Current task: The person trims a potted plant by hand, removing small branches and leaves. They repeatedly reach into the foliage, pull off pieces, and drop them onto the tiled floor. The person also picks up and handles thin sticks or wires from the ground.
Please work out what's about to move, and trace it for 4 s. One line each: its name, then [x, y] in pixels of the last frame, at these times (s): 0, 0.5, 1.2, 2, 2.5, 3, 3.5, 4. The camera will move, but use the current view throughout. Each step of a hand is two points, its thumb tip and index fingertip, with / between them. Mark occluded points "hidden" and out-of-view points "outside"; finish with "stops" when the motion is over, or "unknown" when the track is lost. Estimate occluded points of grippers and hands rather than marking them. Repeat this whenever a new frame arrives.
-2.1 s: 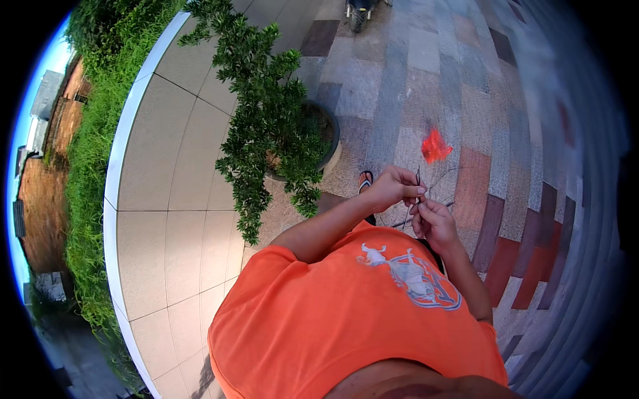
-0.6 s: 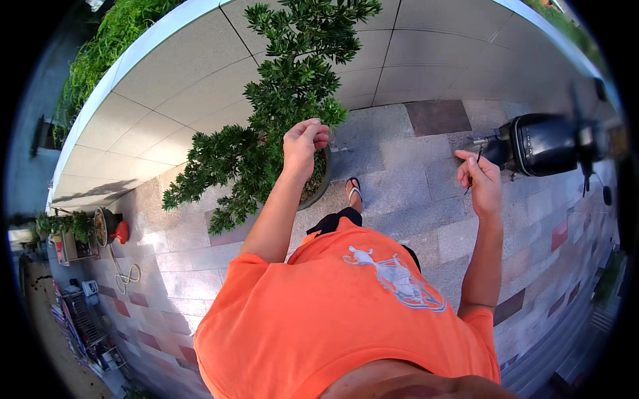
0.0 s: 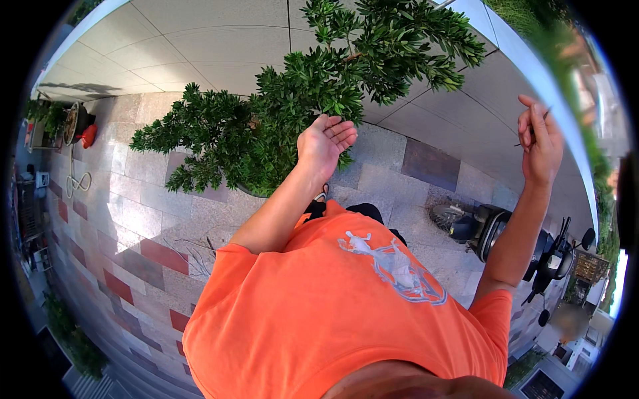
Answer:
short dark wire: [535, 126] [517, 63] outside outside outside outside outside outside
left hand: [325, 113]/[341, 116] [326, 113]/[334, 110] [300, 90]/[318, 74] [321, 92]/[331, 85] [277, 150]/[277, 147] [306, 154]/[306, 152] [298, 136]/[316, 122] [306, 144]/[317, 137]
right hand: [536, 106]/[522, 96] outside outside outside outside [479, 0]/outside outside outside

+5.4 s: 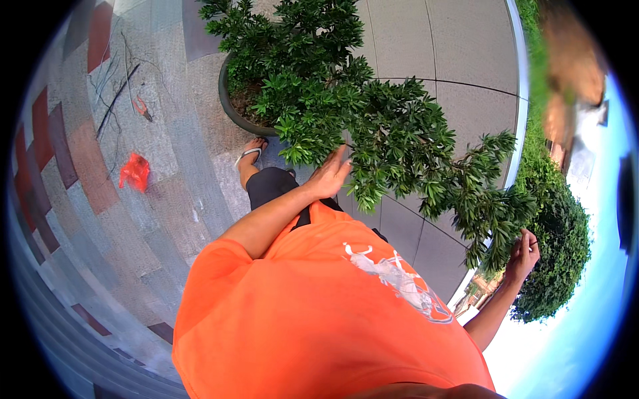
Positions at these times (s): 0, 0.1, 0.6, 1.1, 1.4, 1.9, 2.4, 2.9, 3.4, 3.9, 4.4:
short dark wire: [532, 243] [531, 244] [534, 237] [522, 246] [503, 239] hidden hidden hidden hidden hidden hidden
left hand: [348, 162]/[343, 144] [348, 167]/[341, 144] [343, 157]/[347, 150] [338, 151]/[342, 147] [338, 152]/[339, 141] [337, 144]/[341, 135] [341, 135]/[343, 131] [338, 121]/[345, 107] [354, 116]/[359, 104] [341, 111]/[344, 97] [330, 122]/[345, 110]
right hand: [526, 234]/[524, 230] [525, 233]/[523, 229] [529, 229]/[528, 216] [520, 237]/[519, 227] [502, 232]/[500, 225] [475, 218]/[475, 214] [457, 214]/[460, 205] [454, 204]/[460, 194] [453, 189]/[458, 177] [456, 186]/[465, 174] [460, 188]/[469, 178]

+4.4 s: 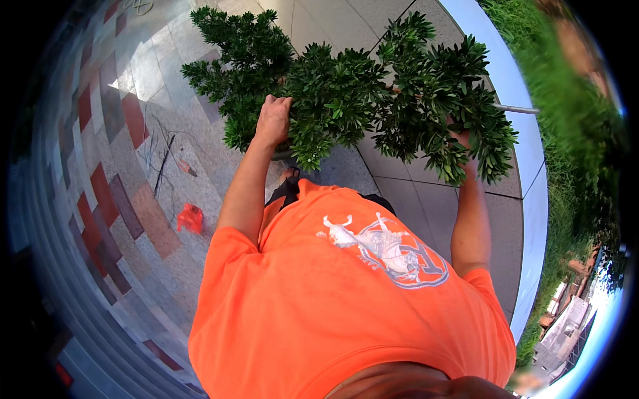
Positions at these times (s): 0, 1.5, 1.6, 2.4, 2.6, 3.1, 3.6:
left hand: [282, 115]/[289, 101] [317, 145]/[322, 130] [316, 139]/[321, 122] [302, 106]/[302, 87] [299, 110]/[302, 101] [302, 109]/[304, 101] [296, 103]/[298, 95]
right hand: [447, 119]/[455, 104] [452, 123]/[458, 111] [452, 124]/[458, 112] [451, 128]/[456, 118] [447, 124]/[452, 115] [440, 130]/[444, 120] [495, 138]/[496, 130]

